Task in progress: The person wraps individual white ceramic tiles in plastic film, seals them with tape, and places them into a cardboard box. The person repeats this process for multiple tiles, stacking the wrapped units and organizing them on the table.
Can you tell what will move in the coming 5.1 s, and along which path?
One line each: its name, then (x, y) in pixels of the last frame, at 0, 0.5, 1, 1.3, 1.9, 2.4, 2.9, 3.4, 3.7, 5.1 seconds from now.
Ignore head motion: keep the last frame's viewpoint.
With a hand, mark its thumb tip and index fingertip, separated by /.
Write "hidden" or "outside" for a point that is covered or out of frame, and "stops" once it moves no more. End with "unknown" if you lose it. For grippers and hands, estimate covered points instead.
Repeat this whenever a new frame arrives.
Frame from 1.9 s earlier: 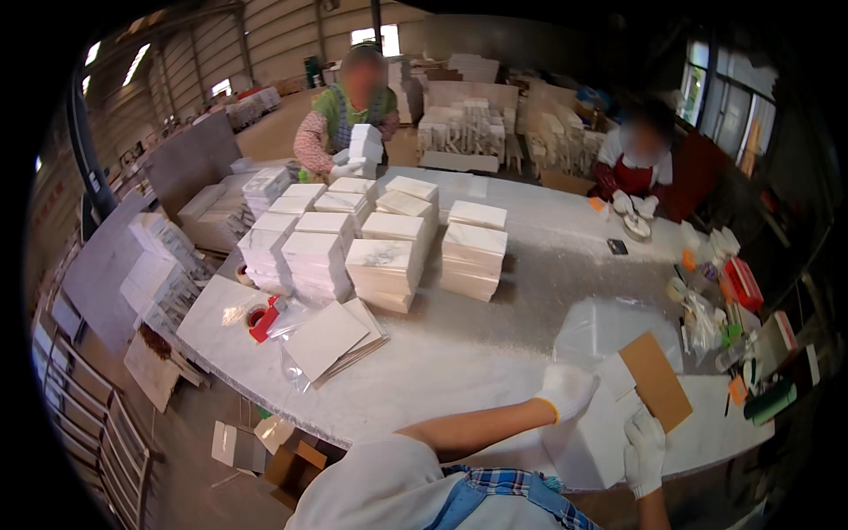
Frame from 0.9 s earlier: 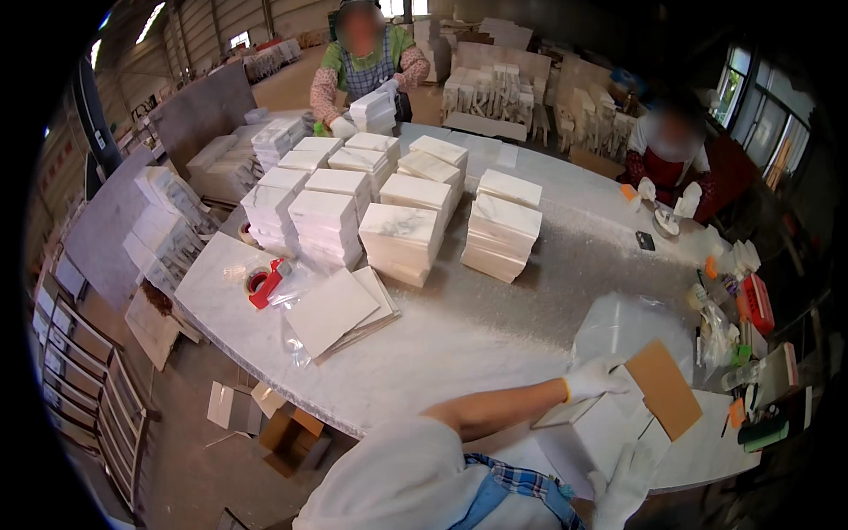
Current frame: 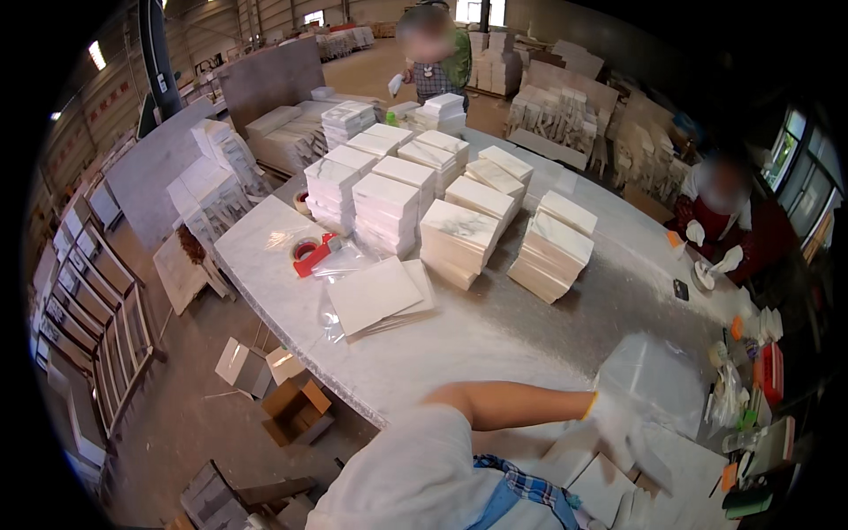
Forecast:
white cardboard box: (603, 477) (602, 481) (650, 482) (648, 484) (657, 482) (641, 480) (645, 468) (618, 464) (590, 481) (585, 473)
red tape dispenser: (314, 253) (314, 253) (314, 253) (314, 253) (314, 253) (314, 253) (314, 253) (314, 253) (314, 253) (310, 233)
left hand: (622, 463)/(639, 456) (643, 465)/(650, 459) (644, 459)/(629, 449) (661, 471)/(643, 462) (666, 473)/(646, 465) (657, 468)/(641, 460) (621, 415)/(614, 418) (619, 449)/(608, 418) (620, 465)/(620, 420) (311, 239)/(307, 236)

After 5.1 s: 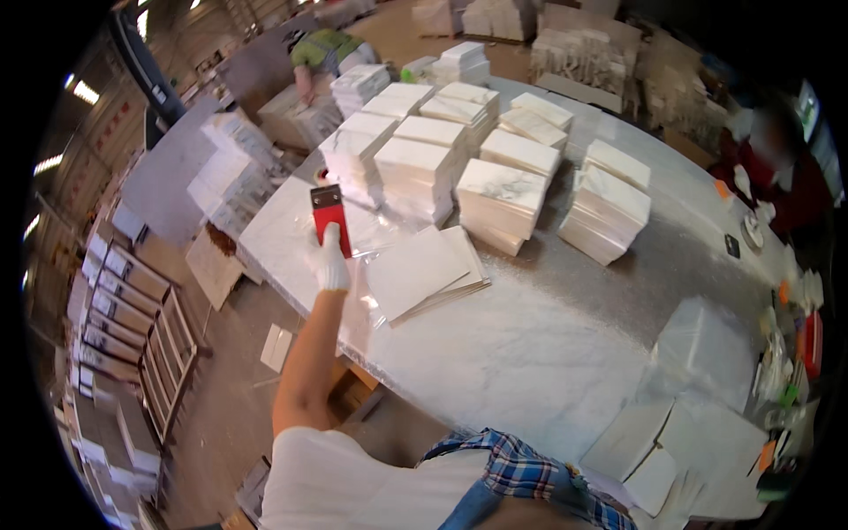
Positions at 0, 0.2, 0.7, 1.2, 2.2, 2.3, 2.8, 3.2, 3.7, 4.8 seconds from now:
white cardboard box: (643, 457) (651, 462) (689, 513) outside outside outside outside (702, 527) (721, 527) (702, 466)
red tape dispenser: (330, 220) (472, 231) (696, 449) (679, 439) (694, 454) (693, 452) (687, 454) (685, 459) (686, 458) (590, 385)
left hand: (333, 225)/(329, 221) (463, 236)/(465, 227) (721, 439)/(705, 440) (704, 432)/(689, 435) (716, 452)/(696, 444) (713, 455)/(696, 438) (709, 462)/(692, 434) (706, 468)/(694, 434) (708, 467)/(700, 432) (613, 393)/(582, 361)
right hand: (634, 509)/(682, 471) (629, 509)/(672, 474) (636, 505)/(682, 474) (695, 493)/(704, 465) (713, 471)/(701, 472) (715, 478)/(704, 479) (706, 482)/(694, 483) (679, 478)/(674, 474) (692, 464)/(699, 451) (712, 457)/(703, 466)

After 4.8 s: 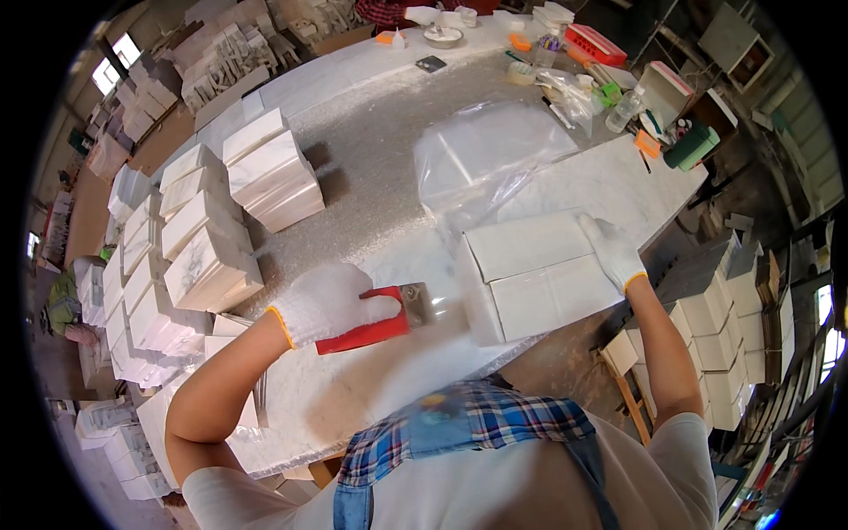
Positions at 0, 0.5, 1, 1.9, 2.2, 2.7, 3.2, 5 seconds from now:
white cardboard box: (537, 276) (531, 275) (531, 282) (539, 282) (540, 274) (581, 277) (593, 317) (684, 362)
red tape dispenser: (374, 319) (425, 312) (397, 341) (296, 332) stops
left hand: (395, 305)/(352, 309) (457, 292)/(420, 299) (402, 315)/(394, 330) (453, 257)/(441, 240) (441, 268)/(433, 252) (514, 225)/(506, 217) (555, 245)/(550, 243) (634, 295)/(632, 314)
right hand: (584, 217)/(590, 226) (584, 218)/(591, 225) (588, 212)/(592, 220) (583, 218)/(584, 220) (595, 223)/(586, 213) (563, 200)/(534, 211) (587, 294)/(567, 297) (652, 373)/(640, 364)

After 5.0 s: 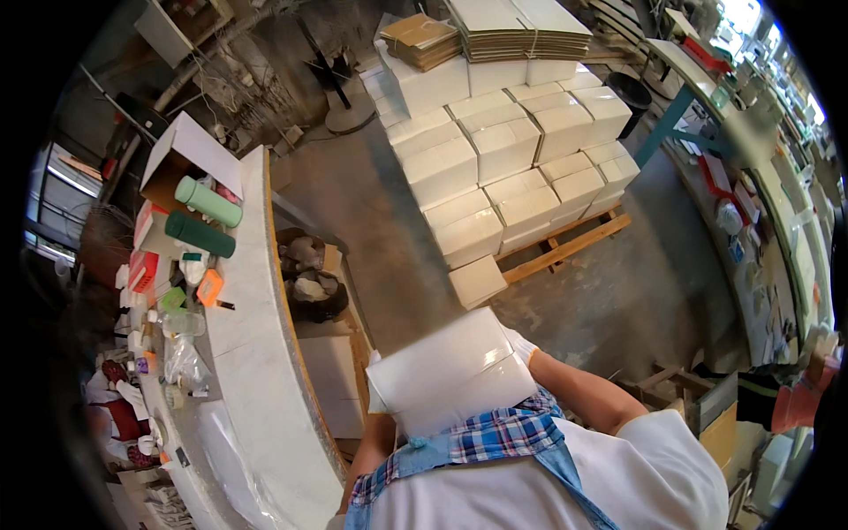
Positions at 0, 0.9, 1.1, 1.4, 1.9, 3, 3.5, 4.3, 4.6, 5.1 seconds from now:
white cardboard box: (448, 374) (448, 204) (455, 205) (456, 208) (454, 215) (457, 208) (457, 208) hidden hidden hidden
left hand: (371, 354)/(396, 357) (411, 224)/(433, 225) (422, 245)/(431, 248) (422, 255)/(431, 257) (411, 270)/(419, 276) (394, 275)/(399, 281) (444, 291)/(441, 310) (339, 422)/(354, 423) (336, 479)/(351, 476) (371, 526)/(377, 519)
right hand: (483, 328)/(470, 332) (497, 214)/(486, 225) (500, 190)/(496, 208) (513, 208)/(508, 220) (497, 231)/(485, 235) (520, 289)/(518, 293) (540, 265)/(544, 271) (309, 383)/(315, 381) (307, 450)/(312, 445) (340, 520)/(345, 518)

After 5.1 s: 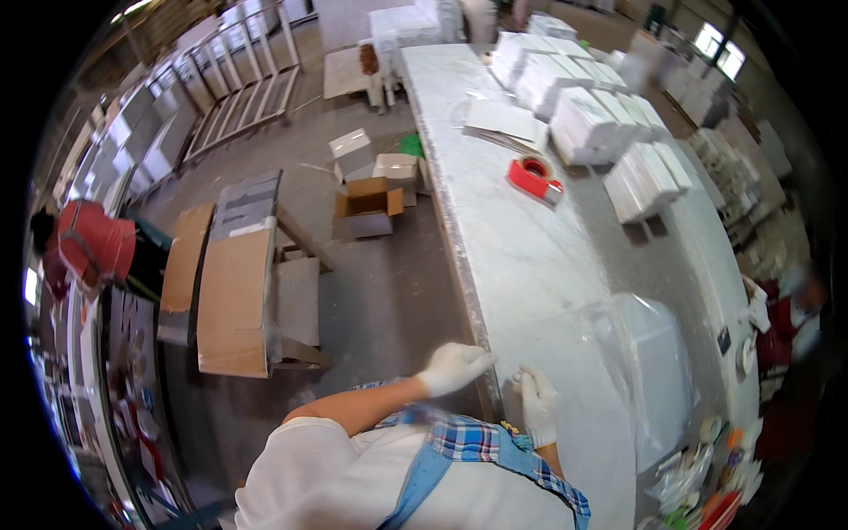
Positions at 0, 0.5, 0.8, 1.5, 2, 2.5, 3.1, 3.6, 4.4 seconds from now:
open box with brown interior: (368, 208) (368, 208) (368, 208) (368, 208) (368, 212) (343, 168) (354, 52) (610, 236) (609, 453)
left hand: (492, 362)/(487, 361) (336, 242)/(329, 250) (294, 212)/(286, 215) (284, 185)/(277, 178) (276, 188)/(270, 185) (278, 186)/(271, 186) (283, 165)/(276, 176) (375, 205)/(377, 207) (474, 326)/(481, 325)
right hand: (526, 376)/(523, 369) (390, 279)/(394, 273) (364, 239)/(371, 242) (394, 206)/(413, 201) (391, 220)/(406, 221) (337, 170)/(339, 184) (382, 60)/(403, 70) (667, 291)/(677, 359) (641, 446)/(652, 445)

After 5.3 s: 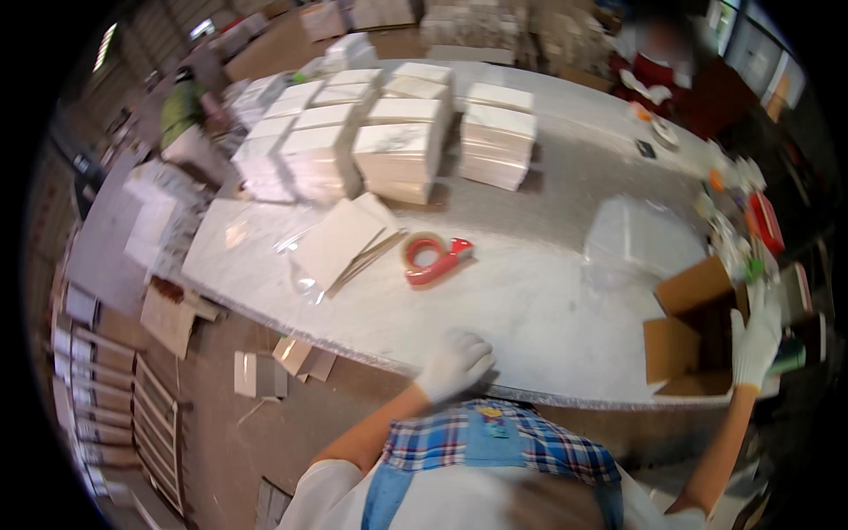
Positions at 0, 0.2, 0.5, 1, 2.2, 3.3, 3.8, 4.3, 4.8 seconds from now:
red tape dispenser: (435, 260) (435, 260) (435, 260) (442, 260) (281, 288) (269, 278) stops
clear plastic bag: hidden hidden (296, 258) (293, 234) (229, 224) (409, 313) (470, 355) (463, 346) (453, 346)
left hand: (490, 362)/(488, 355) (463, 323)/(458, 316) (344, 245)/(329, 244) (328, 197)/(324, 207) (212, 211)/(223, 211) (369, 271)/(395, 274) (426, 295)/(429, 293) (429, 364)/(438, 334) (411, 266)/(407, 267)
right hand: (744, 315)/(764, 279) (700, 299)/(711, 267) (523, 329)/(527, 302) (444, 263)/(457, 271) (288, 281)/(297, 275) (484, 289)/(495, 269) (559, 399)/(569, 384) (587, 373)/(595, 361) (530, 385)/(535, 372)

